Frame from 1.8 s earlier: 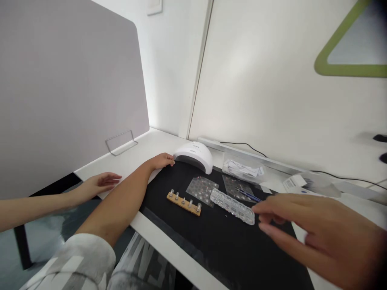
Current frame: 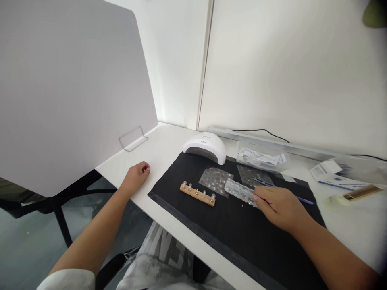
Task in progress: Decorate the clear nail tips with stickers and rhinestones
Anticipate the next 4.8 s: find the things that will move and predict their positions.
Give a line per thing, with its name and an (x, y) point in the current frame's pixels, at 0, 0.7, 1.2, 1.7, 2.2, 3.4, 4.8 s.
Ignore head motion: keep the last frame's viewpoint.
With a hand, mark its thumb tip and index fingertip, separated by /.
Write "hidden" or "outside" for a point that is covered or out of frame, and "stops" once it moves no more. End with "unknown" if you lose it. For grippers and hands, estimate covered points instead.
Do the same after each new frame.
clear nail tip: hidden (191, 200) (196, 203) (210, 199) (214, 192) (215, 200) (214, 201)
wooden nail tip holder: (197, 195) (197, 195) (197, 195) (197, 195) (197, 195) (215, 193) (215, 194)
left hand: (149, 169)/(149, 171) (191, 198)/(190, 206) (197, 201)/(194, 207) (184, 196)/(184, 195) (171, 187)/(175, 180) (196, 196)/(198, 192) (196, 196)/(198, 192)
right hand: (254, 194)/(263, 206) (193, 210)/(200, 195) (195, 205)/(199, 205) (209, 201)/(211, 199) (216, 190)/(218, 190) (218, 201)/(216, 197) (215, 203)/(215, 199)

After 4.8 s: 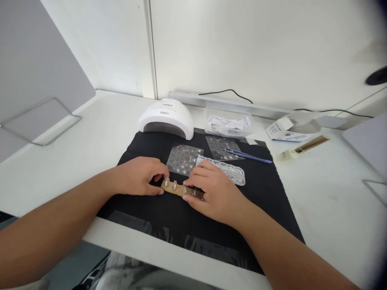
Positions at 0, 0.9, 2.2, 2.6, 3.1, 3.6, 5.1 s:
wooden nail tip holder: (183, 192) (190, 193) (192, 196) (192, 196) (192, 195) (192, 195) (188, 195)
left hand: (162, 190)/(164, 184) (172, 203)/(184, 197) (173, 201)/(188, 196) (171, 202)/(184, 190) (172, 203)/(187, 192) (174, 202)/(188, 195) (171, 201)/(184, 186)
right hand: (185, 194)/(185, 189) (185, 194)/(191, 194) (210, 189)/(201, 180) (231, 166)/(226, 165) (227, 164)/(224, 168) stops

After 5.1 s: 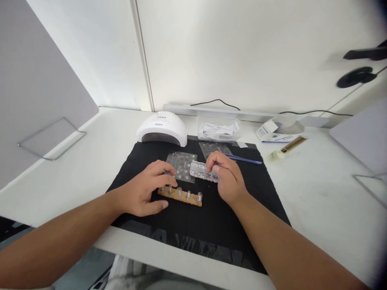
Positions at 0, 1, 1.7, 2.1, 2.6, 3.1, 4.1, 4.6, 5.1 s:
blue tweezers: (241, 159) (241, 159) (241, 159) (241, 159) (241, 159) (241, 159) (241, 159) (238, 160) (230, 157)
left hand: (166, 203)/(177, 189) (167, 208)/(183, 198) (168, 208)/(182, 197) (168, 207)/(181, 198) (167, 204)/(179, 192) (163, 186)/(165, 174) (159, 197)/(160, 188) (161, 205)/(164, 188) (170, 209)/(180, 196)
right hand: (213, 167)/(211, 172) (185, 200)/(180, 188) (183, 199)/(181, 191) (182, 197)/(180, 193) (189, 193)/(184, 185) (204, 172)/(201, 174) (205, 170)/(202, 172) (244, 164)/(239, 166) (232, 164)/(228, 168)

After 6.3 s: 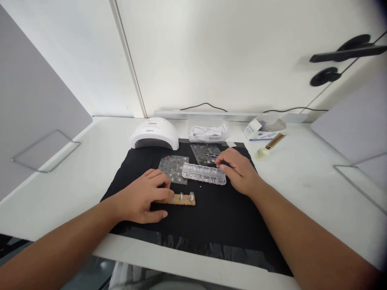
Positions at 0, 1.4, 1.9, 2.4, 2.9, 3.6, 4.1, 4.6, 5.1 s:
blue tweezers: (218, 157) (230, 158) stops
left hand: (165, 213)/(172, 202) (165, 211)/(173, 200) (157, 203)/(166, 190) (154, 182)/(158, 173) (148, 164)/(147, 163) (150, 167)/(149, 168) (165, 153)/(165, 154) (175, 170)/(179, 166) (176, 173)/(178, 168)
right hand: (222, 165)/(218, 167) (219, 168)/(214, 165) (216, 174)/(208, 165) (213, 185)/(208, 167) (210, 181)/(208, 173) (208, 181)/(209, 177) stops

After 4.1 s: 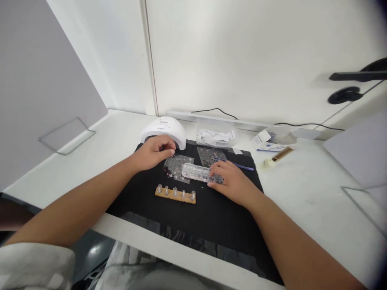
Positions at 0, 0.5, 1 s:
left hand: (174, 151)/(173, 152) (180, 168)/(184, 165) (180, 171)/(182, 166)

